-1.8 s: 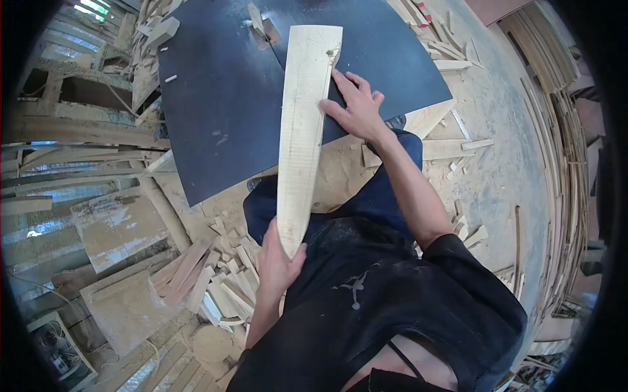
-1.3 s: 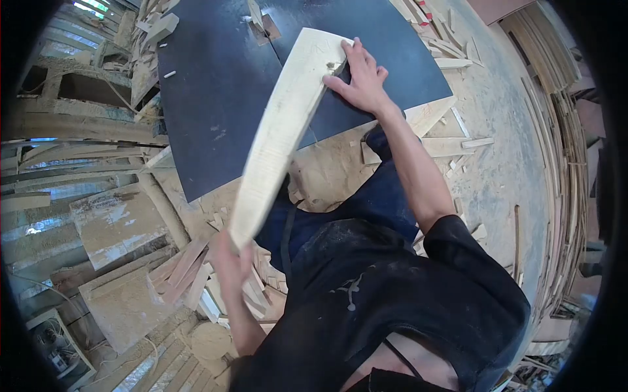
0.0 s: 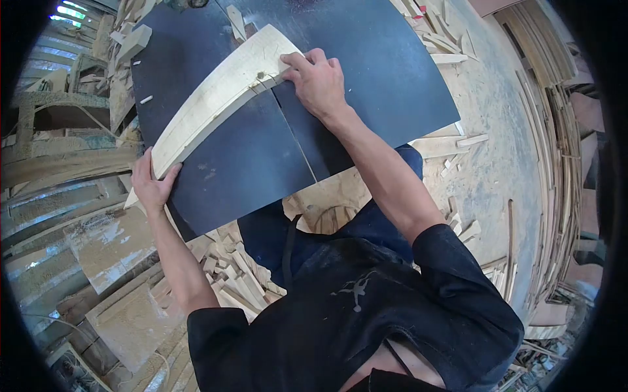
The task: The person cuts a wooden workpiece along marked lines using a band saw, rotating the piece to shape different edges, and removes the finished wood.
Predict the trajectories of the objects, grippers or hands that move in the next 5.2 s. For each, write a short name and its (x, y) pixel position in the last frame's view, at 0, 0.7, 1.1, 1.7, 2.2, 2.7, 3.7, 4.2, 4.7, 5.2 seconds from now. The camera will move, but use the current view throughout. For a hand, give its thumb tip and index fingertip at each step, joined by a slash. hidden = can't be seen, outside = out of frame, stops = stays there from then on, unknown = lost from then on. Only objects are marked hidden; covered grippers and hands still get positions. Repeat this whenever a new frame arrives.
long tapered pale wooden workpiece: (218, 92) (213, 87) (210, 88) (216, 92) (213, 85) (210, 86) (216, 82) (213, 82) (287, 138) (375, 82)
left hand: (178, 166)/(151, 148) (173, 157)/(149, 139) (173, 157)/(148, 139) (175, 156)/(150, 136) (173, 149)/(149, 130) (175, 146)/(149, 128) (176, 144)/(153, 124) (176, 141)/(152, 121) (247, 184)/(216, 152) (405, 99)/(387, 60)
right hand: (286, 72)/(286, 59) (283, 65)/(281, 53) (281, 63)/(280, 52) (293, 72)/(291, 60) (290, 61)/(288, 51) (288, 57)/(287, 46) (300, 57)/(294, 48) (298, 54)/(292, 44) (407, 113)/(415, 100) (478, 72)/(478, 74)

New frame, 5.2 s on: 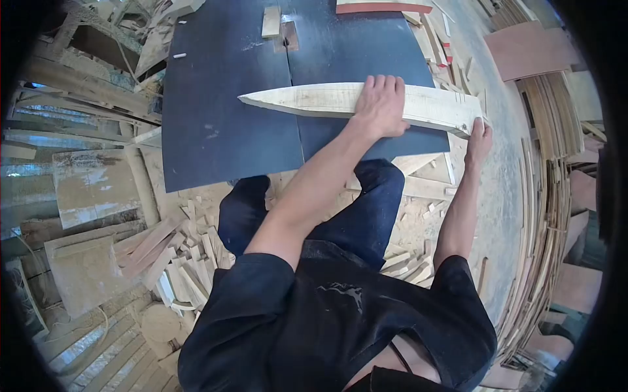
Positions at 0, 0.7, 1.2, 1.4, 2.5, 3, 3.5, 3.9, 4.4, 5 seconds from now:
long tapered pale wooden workpiece: (383, 103) (368, 58) (365, 48) (365, 47) (360, 41) (359, 39) (359, 37) (358, 35) (358, 34) (382, 38)
left hand: (404, 120)/(397, 83) (401, 75)/(385, 42) (398, 63)/(380, 33) (398, 62)/(380, 33) (397, 58)/(378, 29) (395, 55)/(377, 26) (395, 53)/(376, 26) (394, 51)/(377, 25) (393, 51)/(376, 24) (394, 54)/(383, 24)
right hand: (478, 117)/(479, 120) (461, 68)/(463, 75) (456, 55)/(457, 62) (456, 54)/(457, 61) (454, 49)/(455, 56) (453, 47)/(454, 55) (453, 46)/(454, 55) (453, 46)/(454, 54) (452, 47)/(455, 54) (454, 61)/(458, 69)

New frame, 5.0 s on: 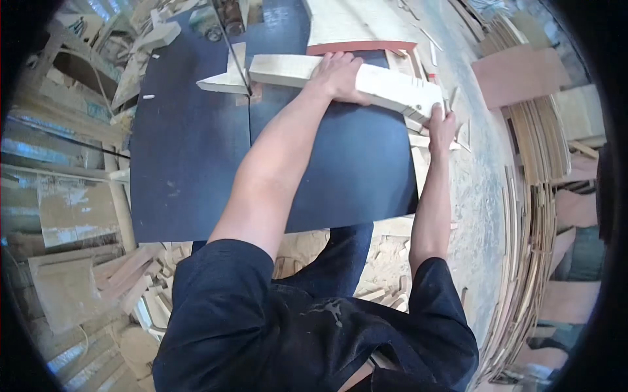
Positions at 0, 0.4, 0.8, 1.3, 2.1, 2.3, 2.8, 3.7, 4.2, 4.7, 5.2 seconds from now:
long tapered pale wooden workpiece: (355, 80) (341, 196) (234, 259) (242, 224) (243, 209) (244, 207) (244, 204) (244, 207) (243, 203) (241, 195) (239, 189)
left hand: (366, 102)/(357, 66) (340, 224)/(361, 181) (219, 211)/(192, 181) (238, 179)/(221, 149) (241, 165)/(227, 137) (240, 164)/(227, 136) (241, 160)/(228, 132) (240, 165)/(228, 137) (239, 157)/(227, 131) (236, 148)/(229, 127) (235, 142)/(231, 121)
right hand: (435, 105)/(439, 111) (409, 258)/(412, 246) (289, 326)/(279, 313) (267, 296)/(270, 286) (270, 286)/(272, 278) (270, 286)/(272, 276) (269, 282)/(271, 275) (274, 284)/(274, 276) (272, 279)/(272, 272) (267, 273)/(268, 266) (264, 268)/(266, 261)

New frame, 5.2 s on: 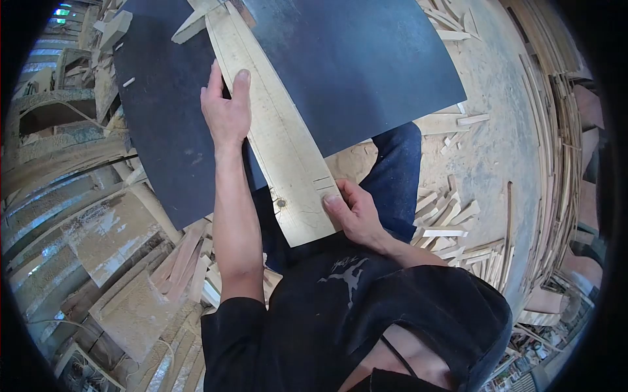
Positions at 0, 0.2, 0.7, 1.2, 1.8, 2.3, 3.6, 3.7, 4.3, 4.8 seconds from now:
long tapered pale wooden workpiece: (269, 120) (268, 116) (265, 109) (264, 100) (263, 103) (260, 101) (254, 84) (253, 83) (248, 75) (246, 67)
left hand: (244, 71)/(231, 55) (243, 69)/(229, 53) (241, 62)/(227, 48) (236, 54)/(224, 41) (234, 58)/(222, 47) (304, 211)/(255, 155) (298, 196)/(247, 135) (297, 195)/(246, 133) (289, 184)/(240, 121) (287, 177)/(235, 115)
right hand: (325, 197)/(324, 189) (325, 193)/(324, 186) (323, 184)/(321, 179) (321, 177)/(319, 172) (316, 166)/(318, 166) (329, 204)/(324, 147) (318, 190)/(314, 122) (317, 191)/(314, 123) (311, 178)/(308, 111) (306, 169)/(303, 102)

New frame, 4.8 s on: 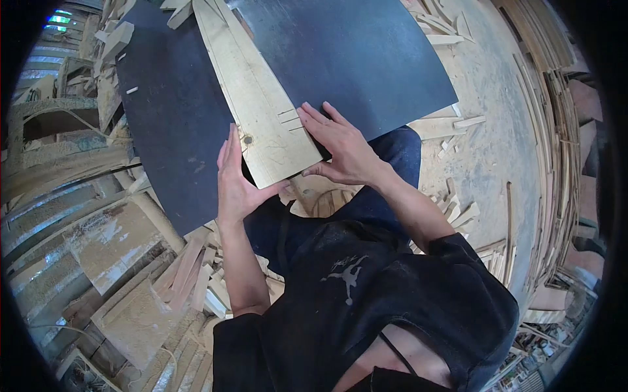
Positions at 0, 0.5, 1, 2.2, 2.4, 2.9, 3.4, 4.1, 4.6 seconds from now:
long tapered pale wooden workpiece: (245, 79) (242, 73) (238, 68) (233, 53) (233, 51) (228, 45) (227, 41) (224, 35) (223, 30)
left hand: (286, 183)/(236, 125) (281, 175)/(232, 115) (277, 168)/(229, 108) (266, 145)/(221, 90) (266, 141)/(222, 87) (263, 131)/(220, 78) (259, 125)/(218, 74) (255, 115)/(216, 66) (252, 108)/(216, 60)

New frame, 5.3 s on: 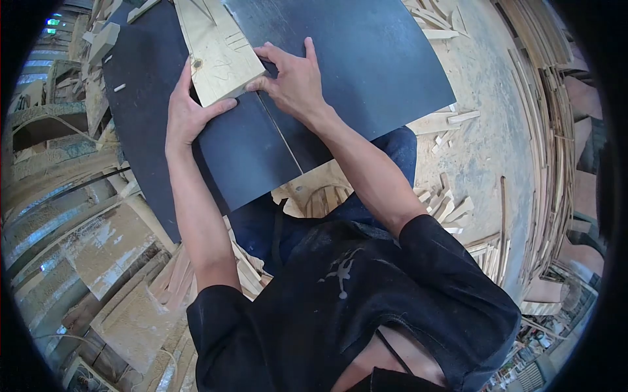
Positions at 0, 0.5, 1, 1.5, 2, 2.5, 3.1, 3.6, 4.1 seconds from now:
long tapered pale wooden workpiece: (205, 23) (201, 19) (201, 16) (201, 16) (201, 14) (200, 12) (200, 11) (202, 12) (206, 15)
left hand: (236, 102)/(197, 55) (231, 95)/(197, 59) (228, 85)/(195, 55) (225, 85)/(192, 56) (223, 80)/(189, 53) (223, 77)/(187, 49) (220, 72)/(184, 50) (214, 74)/(184, 49) (209, 73)/(182, 46)
right hand: (247, 86)/(253, 51) (263, 64)/(262, 65) (263, 58)/(263, 56) (259, 58)/(260, 58) (257, 54)/(257, 56) (256, 53)/(256, 53) (251, 48)/(253, 47) (249, 53)/(252, 54) (244, 55)/(247, 55)

